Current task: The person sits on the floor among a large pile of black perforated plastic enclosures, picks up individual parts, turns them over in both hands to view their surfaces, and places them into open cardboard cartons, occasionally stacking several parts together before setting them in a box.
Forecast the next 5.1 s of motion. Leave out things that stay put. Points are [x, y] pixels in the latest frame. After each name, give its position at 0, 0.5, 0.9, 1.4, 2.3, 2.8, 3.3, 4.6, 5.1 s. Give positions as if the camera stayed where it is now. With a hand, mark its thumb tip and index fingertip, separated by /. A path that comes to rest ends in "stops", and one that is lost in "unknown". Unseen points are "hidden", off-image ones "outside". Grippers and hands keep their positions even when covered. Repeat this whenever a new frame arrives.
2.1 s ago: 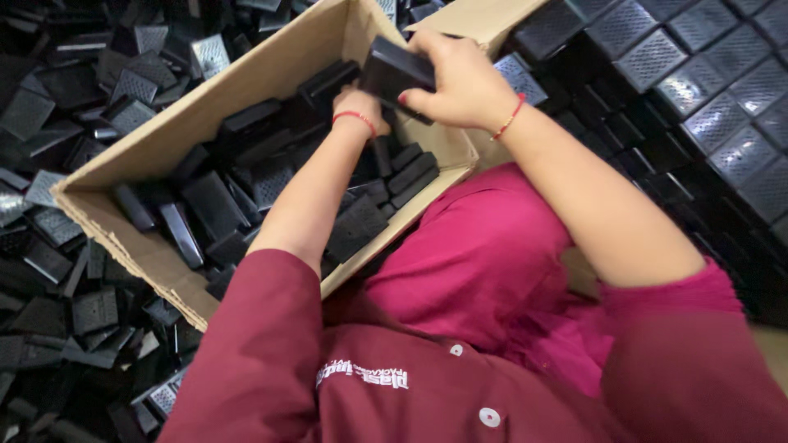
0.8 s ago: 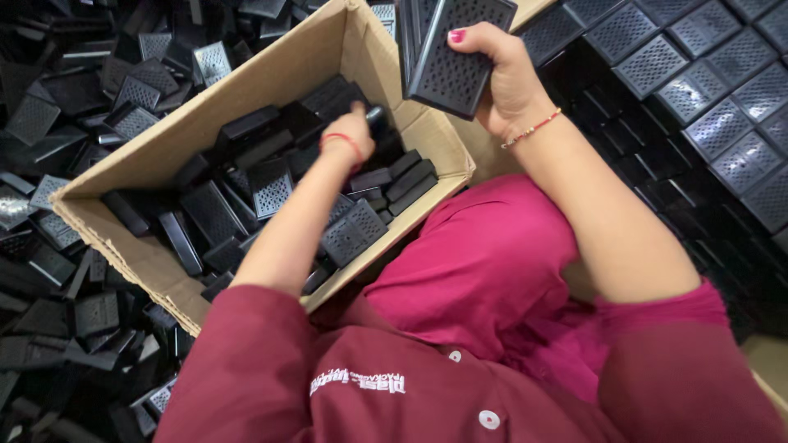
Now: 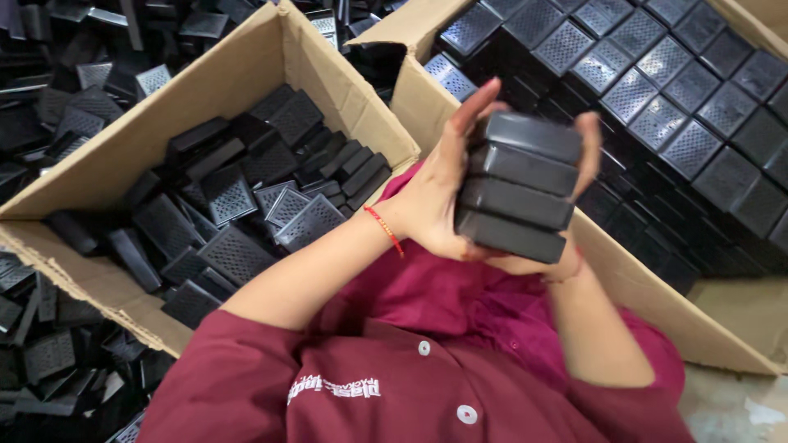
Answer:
stack of black perforated plastic enclosures: [517, 185] [531, 155] [585, 129] [505, 116] [486, 95] [494, 62] stops
left hand: [507, 252]/[488, 79] [517, 219]/[508, 72] [476, 160]/[466, 128] [470, 182]/[439, 154] [490, 175]/[470, 144] [278, 150]/[253, 112] [287, 150]/[289, 141] [311, 106]/[327, 104] [275, 114]/[272, 97]
right hand: [546, 196]/[565, 93] [506, 224]/[532, 127] [605, 131]/[586, 116] [513, 113]/[496, 112] [513, 74]/[477, 87] [514, 70]/[498, 69] [476, 109]/[460, 94] [523, 95]/[500, 64] [491, 96]/[492, 55]

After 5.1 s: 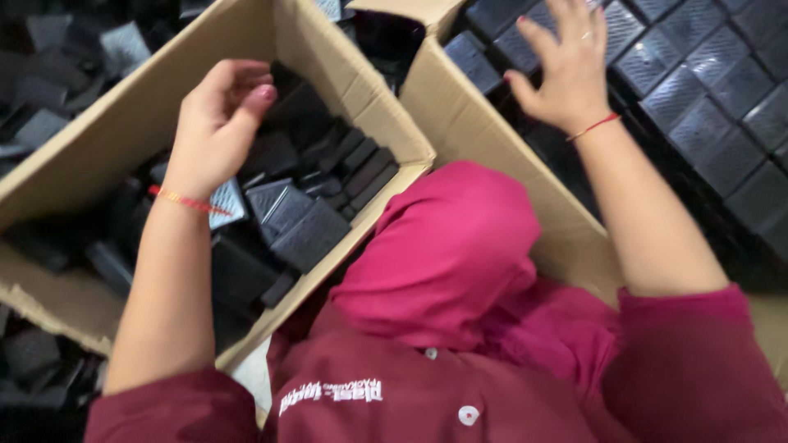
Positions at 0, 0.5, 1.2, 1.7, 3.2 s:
left hand: [266, 96]/[262, 74] [253, 180]/[193, 124] [246, 302]/[209, 187] [281, 241]/[267, 148] [334, 182]/[288, 139]
right hand: [511, 78]/[518, 30] [293, 164]/[252, 107] [348, 172]/[308, 110] [336, 172]/[297, 112] [351, 183]/[335, 142]

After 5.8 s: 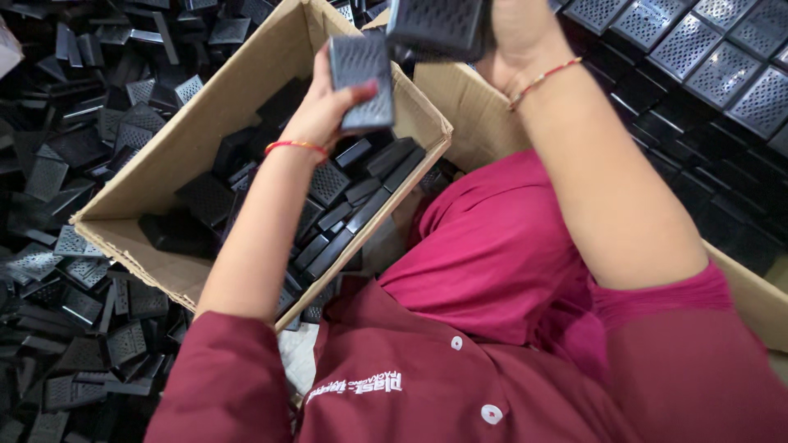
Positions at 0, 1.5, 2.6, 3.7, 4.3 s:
stack of black perforated plastic enclosures: hidden [545, 160] [569, 80] [559, 44] [559, 44]
left hand: [371, 84]/[340, 35] [446, 312]/[466, 144] [573, 71]/[545, 74] [506, 85]/[505, 91] [373, 175]/[372, 149]

